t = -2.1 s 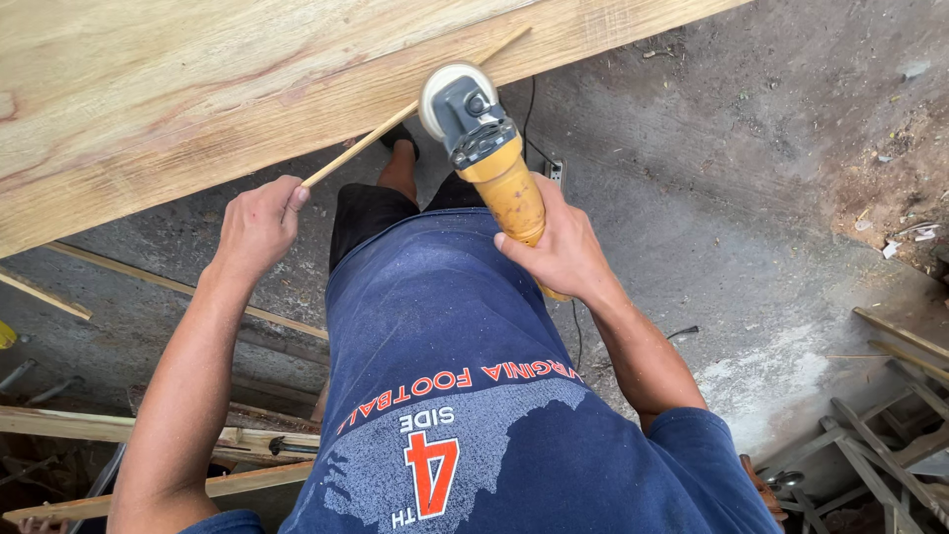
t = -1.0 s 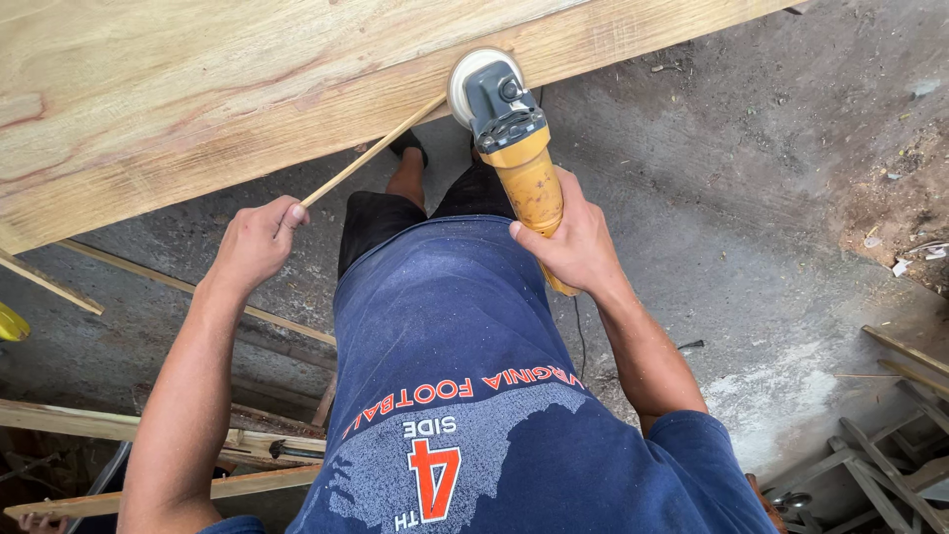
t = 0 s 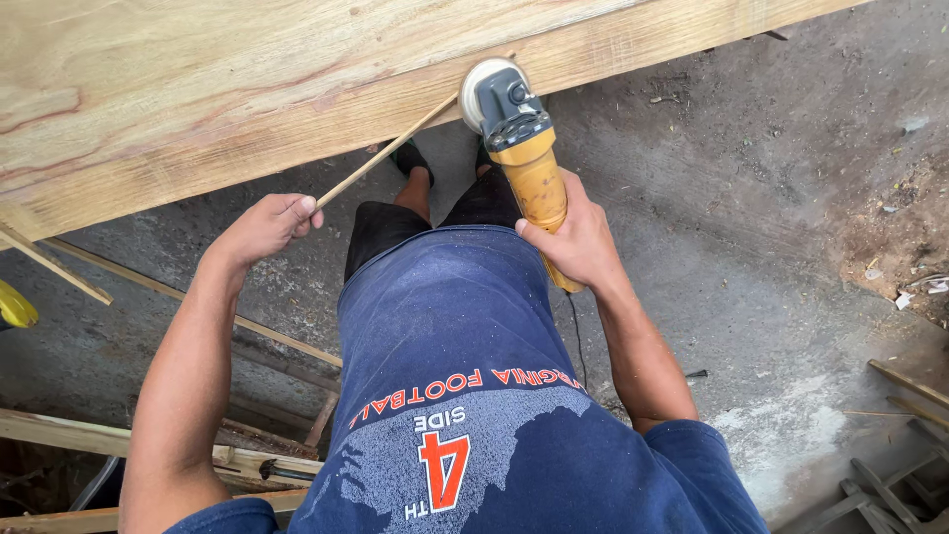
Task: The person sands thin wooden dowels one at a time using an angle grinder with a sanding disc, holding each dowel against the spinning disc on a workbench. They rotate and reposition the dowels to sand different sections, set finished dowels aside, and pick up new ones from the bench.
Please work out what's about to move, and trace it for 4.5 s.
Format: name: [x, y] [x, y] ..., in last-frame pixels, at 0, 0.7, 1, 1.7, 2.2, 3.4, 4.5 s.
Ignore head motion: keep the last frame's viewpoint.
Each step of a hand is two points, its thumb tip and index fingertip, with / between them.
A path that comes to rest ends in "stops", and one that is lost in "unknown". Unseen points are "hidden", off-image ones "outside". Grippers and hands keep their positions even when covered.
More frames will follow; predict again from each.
yellow angle grinder: [526, 166] [671, 179] [658, 181] [522, 176] [440, 222] [433, 225] [460, 212]
thin wooden dowel: [406, 136] [411, 94] [409, 103] [379, 146] [391, 140] [398, 144] [392, 151]
left hand: [319, 197]/[320, 226] [334, 147]/[323, 129] [321, 162]/[312, 142] [303, 207]/[301, 202] [312, 213]/[306, 217] [307, 222]/[304, 222] [304, 220]/[305, 218]
right hand: [524, 223]/[552, 168] [654, 208]/[651, 194] [645, 206]/[639, 194] [507, 233]/[525, 197] [442, 280]/[461, 226] [442, 280]/[461, 225] [460, 269]/[480, 215]

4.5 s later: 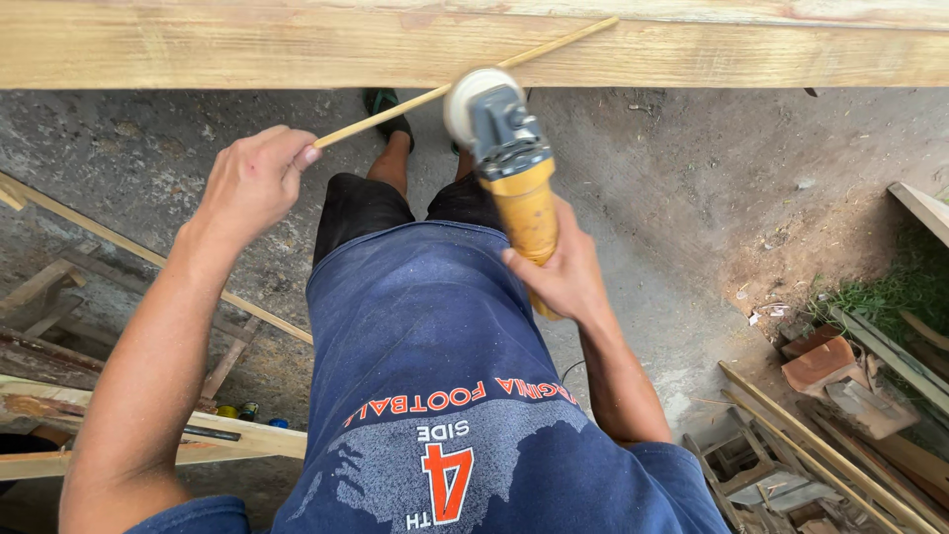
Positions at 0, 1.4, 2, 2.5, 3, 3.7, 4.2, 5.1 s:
yellow angle grinder: [517, 187] [651, 166] [544, 176] [539, 183] [541, 183] [529, 189] [627, 169] [544, 188]
thin wooden dowel: [448, 89] [473, 84] [515, 71] [534, 76] [533, 78] [516, 81] [505, 84] [499, 91]
left hand: [313, 150]/[312, 147] [342, 136]/[331, 136] [388, 118]/[374, 115] [405, 122]/[392, 119] [398, 130]/[386, 128] [375, 137]/[378, 138] [372, 139]/[367, 138] [364, 146]/[360, 138]
right hand: [506, 254]/[537, 195] [613, 222]/[634, 190] [523, 241]/[551, 194] [526, 247]/[558, 195] [532, 246]/[564, 195] [525, 256]/[555, 196] [592, 229]/[624, 193] [534, 251]/[567, 194]

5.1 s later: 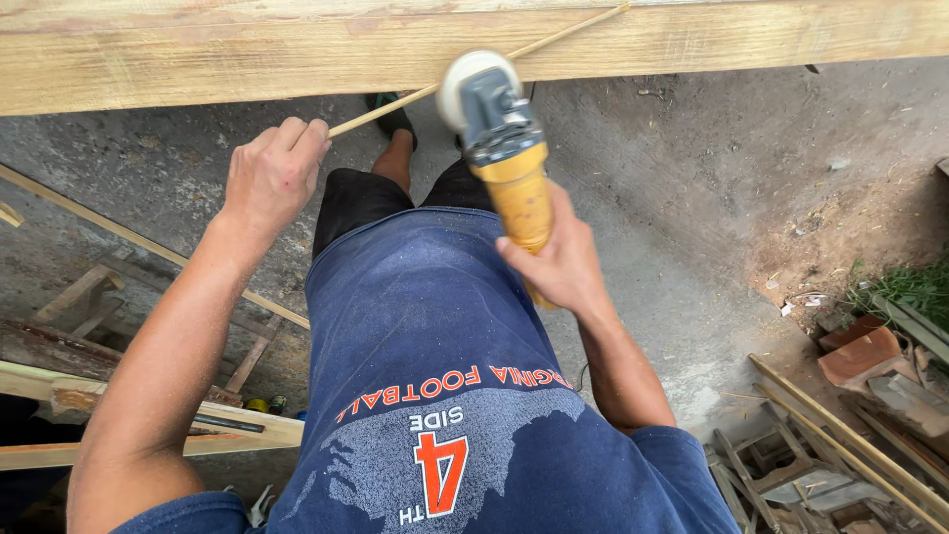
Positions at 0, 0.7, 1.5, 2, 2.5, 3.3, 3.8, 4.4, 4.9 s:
yellow angle grinder: [510, 175] [567, 169] [535, 164] [599, 139] [613, 137] [657, 167] [651, 177] [623, 159] [643, 139]
thin wooden dowel: [460, 77] [432, 87] [438, 89] [448, 85] [448, 87] [373, 23] outside [89, 103] [89, 103]
left hand: [326, 141]/[319, 133] [327, 147]/[334, 158] [318, 148]/[327, 170] [315, 151]/[321, 175] [305, 152]/[306, 168] [357, 66]/[328, 13] [245, 53]/[220, 30] [565, 264]/[590, 206] [570, 239]/[593, 212]
right hand: [501, 242]/[536, 181] [544, 229]/[575, 185] [524, 226]/[558, 170] [564, 198]/[603, 151] [581, 191]/[614, 157] [632, 185]/[635, 164] [631, 187]/[627, 169] [616, 154]/[616, 132] [617, 129]/[614, 114]

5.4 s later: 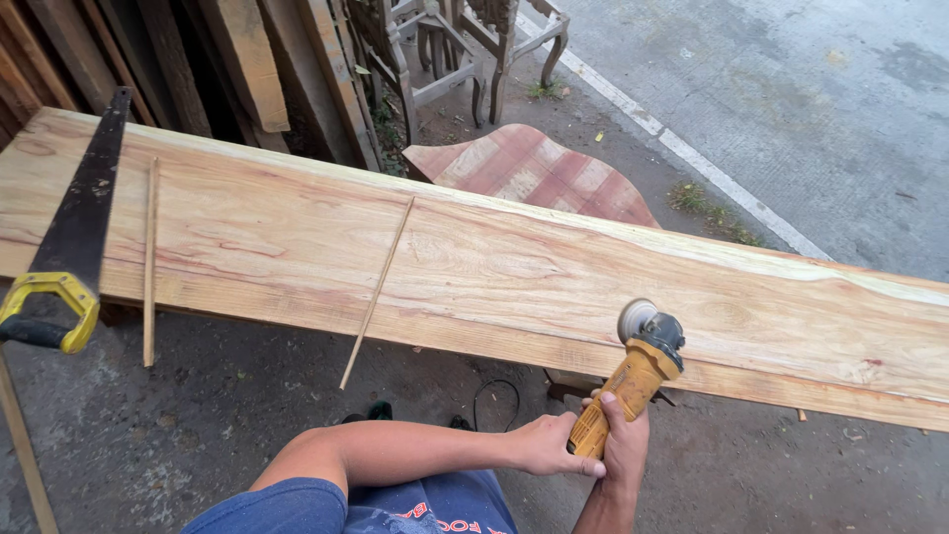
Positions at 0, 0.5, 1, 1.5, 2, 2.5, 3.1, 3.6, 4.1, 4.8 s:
yellow angle grinder: [635, 380] [623, 352] [616, 288] [598, 271] [536, 251] [496, 224] [412, 201] stops
thin wooden dowel: [378, 292] [378, 292] [378, 292] [417, 252] [367, 203] [349, 180] [341, 169] [335, 181] [280, 202] [280, 210]
left hand: [599, 473]/[568, 438] [518, 398]/[515, 367] [374, 344]/[344, 330] [376, 340]/[385, 341] [358, 303]/[371, 301] [349, 288]/[366, 286] [367, 296]/[381, 294] [378, 310]/[392, 310] [343, 280]/[353, 280] [324, 262]/[334, 262]
right hand: [608, 394]/[615, 384] [604, 358]/[611, 345] [587, 310]/[643, 282] [572, 306]/[621, 276] [535, 304]/[592, 280] [515, 299]/[571, 281] [454, 326]/[489, 316] [375, 348]/[384, 344] [391, 366]/[403, 356] [410, 392]/[426, 383]

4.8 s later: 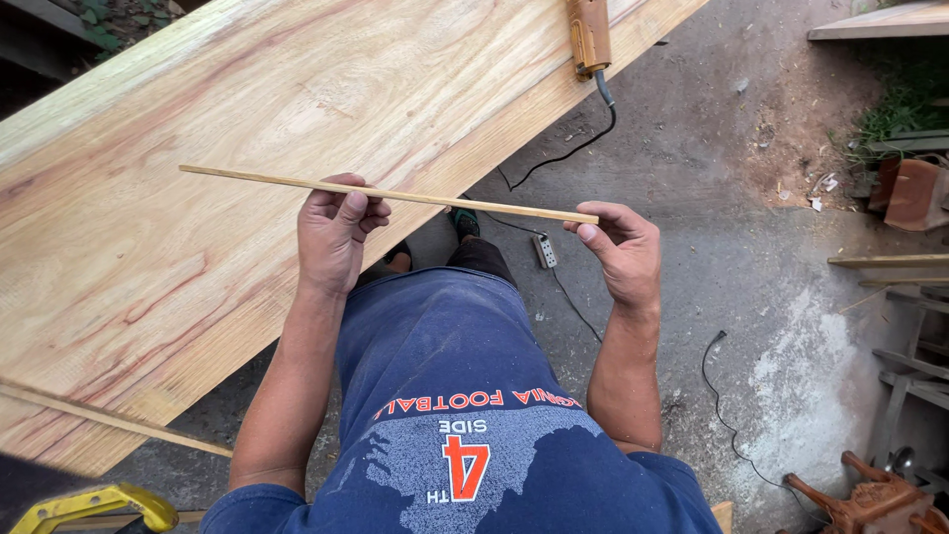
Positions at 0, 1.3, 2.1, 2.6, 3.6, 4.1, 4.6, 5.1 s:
thin wooden dowel: [389, 194] [434, 209] [470, 209] [417, 199] [387, 194] [356, 105] [406, 102] [493, 159]
left hand: [359, 193]/[360, 183] [342, 208]/[346, 195] [341, 202]/[341, 190] [358, 193]/[365, 184] [333, 190]/[338, 182] [418, 200]/[422, 194] [430, 216]/[422, 214] [427, 244]/[416, 234]
right hand: [581, 228]/[583, 208] [626, 216]/[615, 227] [656, 212]/[643, 224] [610, 218]/[603, 215] [581, 221]/[579, 203] [468, 247]/[463, 225] [471, 238]/[464, 212] [463, 200]/[461, 200]

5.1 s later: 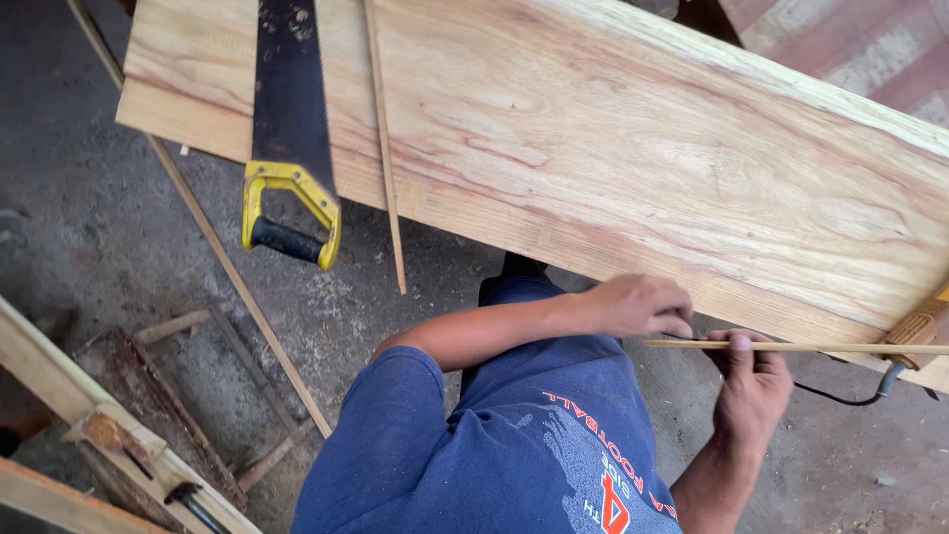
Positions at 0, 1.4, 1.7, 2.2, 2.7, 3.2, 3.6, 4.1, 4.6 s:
thin wooden dowel: [816, 347] [776, 283] [756, 267] [792, 292] [804, 248] outside outside outside outside
thicker wooden dowel: [383, 136] [720, 193] [745, 217] [739, 198] [730, 161] [802, 177] [879, 224] [835, 280] [838, 257]
left hand: [688, 334]/[682, 317] [642, 278]/[646, 277] [670, 273]/[671, 283] [668, 259]/[676, 271] [668, 226]/[679, 237] [730, 272]/[731, 266] [803, 322]/[805, 319] [799, 351]/[777, 340] [770, 336]/[768, 312]
right hand: [741, 338]/[734, 335] [730, 358]/[732, 345] [715, 363]/[716, 353] [727, 360]/[723, 348] [753, 361]/[751, 354] [946, 444]/outside outside outside outside

